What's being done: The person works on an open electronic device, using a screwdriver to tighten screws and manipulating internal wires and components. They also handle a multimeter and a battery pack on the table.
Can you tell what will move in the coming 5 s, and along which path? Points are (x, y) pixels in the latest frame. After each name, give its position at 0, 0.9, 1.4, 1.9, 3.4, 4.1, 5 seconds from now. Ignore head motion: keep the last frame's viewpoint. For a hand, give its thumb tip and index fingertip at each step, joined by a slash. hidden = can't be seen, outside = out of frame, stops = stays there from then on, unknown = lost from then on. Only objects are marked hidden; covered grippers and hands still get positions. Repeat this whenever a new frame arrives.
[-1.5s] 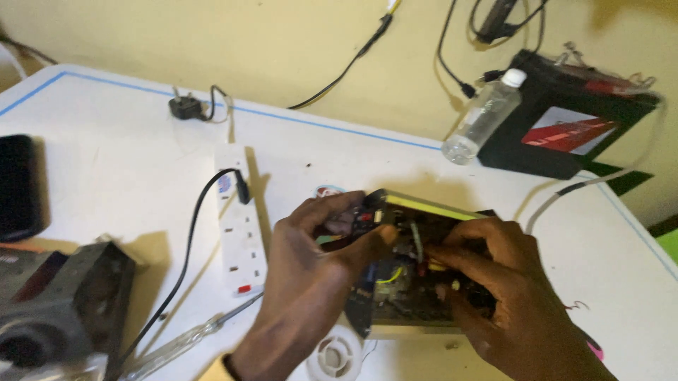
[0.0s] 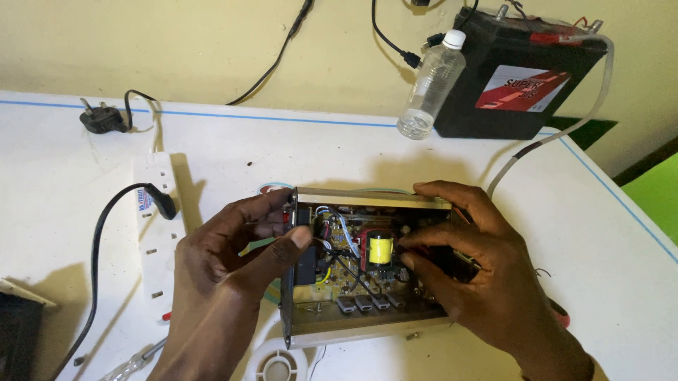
open metal-cased power inverter: (376, 267) (377, 293) (376, 299) (381, 302) (381, 304) (382, 303) (377, 308)
left hand: (304, 232)/(291, 191) (368, 261)/(308, 212) (371, 259)/(312, 216) (371, 261)/(318, 221) (369, 262)/(318, 224) (369, 262)/(315, 222) (349, 266)/(312, 241)
right hand: (414, 252)/(402, 243) (437, 270)/(423, 265) (432, 266)/(429, 274) (437, 283)/(424, 290) (415, 271)/(411, 266) (408, 265)/(425, 252) (411, 272)/(384, 262)

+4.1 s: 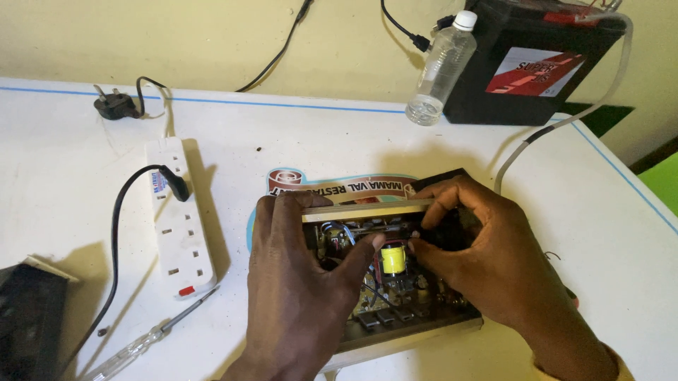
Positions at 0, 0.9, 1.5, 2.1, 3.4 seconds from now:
open metal-cased power inverter: (387, 279) (382, 285) (389, 284) (378, 238) (408, 291)
left hand: (374, 240)/(321, 201) (355, 246)/(318, 220) (356, 245)/(323, 215) (330, 229)/(312, 197) (327, 311)/(328, 290)
right hand: (413, 244)/(430, 231) (415, 251)/(389, 240) (424, 252)/(420, 243) (458, 221)/(459, 224) unknown

